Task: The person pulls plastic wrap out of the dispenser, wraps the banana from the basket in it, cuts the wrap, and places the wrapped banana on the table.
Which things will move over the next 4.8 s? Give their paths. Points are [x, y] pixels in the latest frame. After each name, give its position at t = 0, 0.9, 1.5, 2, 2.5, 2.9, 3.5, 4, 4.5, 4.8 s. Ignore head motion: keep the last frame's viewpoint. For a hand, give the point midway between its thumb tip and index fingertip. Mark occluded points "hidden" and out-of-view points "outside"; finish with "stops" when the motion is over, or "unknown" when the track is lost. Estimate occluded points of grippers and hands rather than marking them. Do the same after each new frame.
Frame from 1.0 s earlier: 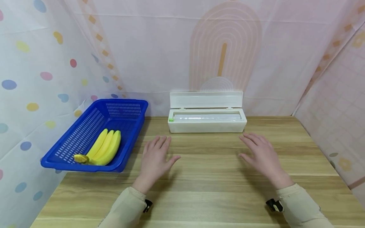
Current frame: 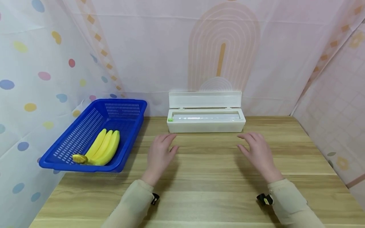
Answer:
left hand: [169, 140] [169, 129] [174, 121] [176, 120] [176, 119] [177, 120] [177, 124] [176, 121] [173, 121] [174, 120]
right hand: [229, 140] [229, 129] [224, 122] [221, 121] stops

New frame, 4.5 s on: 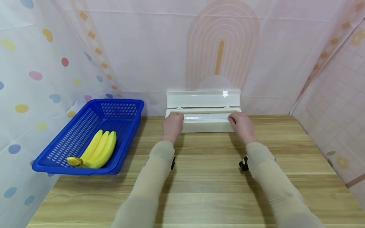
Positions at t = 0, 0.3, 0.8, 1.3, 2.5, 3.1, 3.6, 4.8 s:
clear plastic wrap sheet: [206, 118] [206, 117] [206, 117] [206, 117] [206, 115] [206, 115] [207, 114] [207, 109]
left hand: [171, 121] [172, 120] [172, 118] [171, 117] [170, 116] [170, 113] [170, 113] [168, 104]
right hand: [220, 119] [220, 118] [220, 116] [221, 115] [222, 114] [224, 112] [225, 111] [229, 103]

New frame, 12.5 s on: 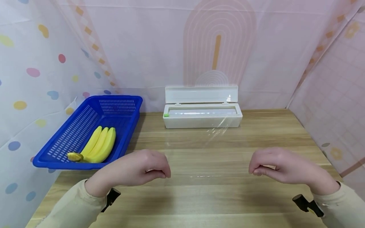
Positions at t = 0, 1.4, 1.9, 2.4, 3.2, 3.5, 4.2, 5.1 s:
clear plastic wrap sheet: [206, 147] [205, 158] stops
left hand: [159, 176] [168, 200] [168, 202] [168, 202] [169, 203] [169, 203] [168, 202] [163, 187]
right hand: [244, 173] [231, 197] [231, 201] [233, 201] [226, 172] [220, 174] [222, 179] [225, 182]

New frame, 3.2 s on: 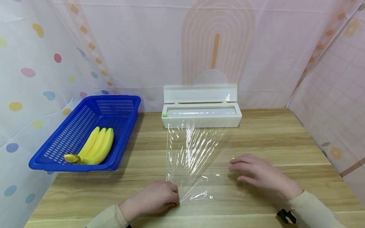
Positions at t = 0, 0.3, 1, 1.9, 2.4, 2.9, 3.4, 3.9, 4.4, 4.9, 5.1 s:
left hand: [168, 204] [168, 204] [167, 204] [162, 189] [155, 172] [145, 158] [135, 146] [113, 140] [92, 138] [81, 144] [79, 145]
right hand: [225, 173] [219, 175] [222, 179] [224, 183] stops

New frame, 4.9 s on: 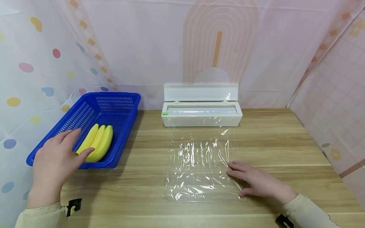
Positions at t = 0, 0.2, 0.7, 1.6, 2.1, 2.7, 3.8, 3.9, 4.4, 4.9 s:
bunch of yellow bananas: [96, 144] [96, 144] [96, 144] [96, 145] [97, 145] [96, 144] [92, 128] [92, 126] [94, 121] [101, 119]
left hand: [80, 141] [77, 143] [72, 150] [68, 152] [68, 153] [68, 149] [58, 136] [58, 134] [58, 130] [65, 127]

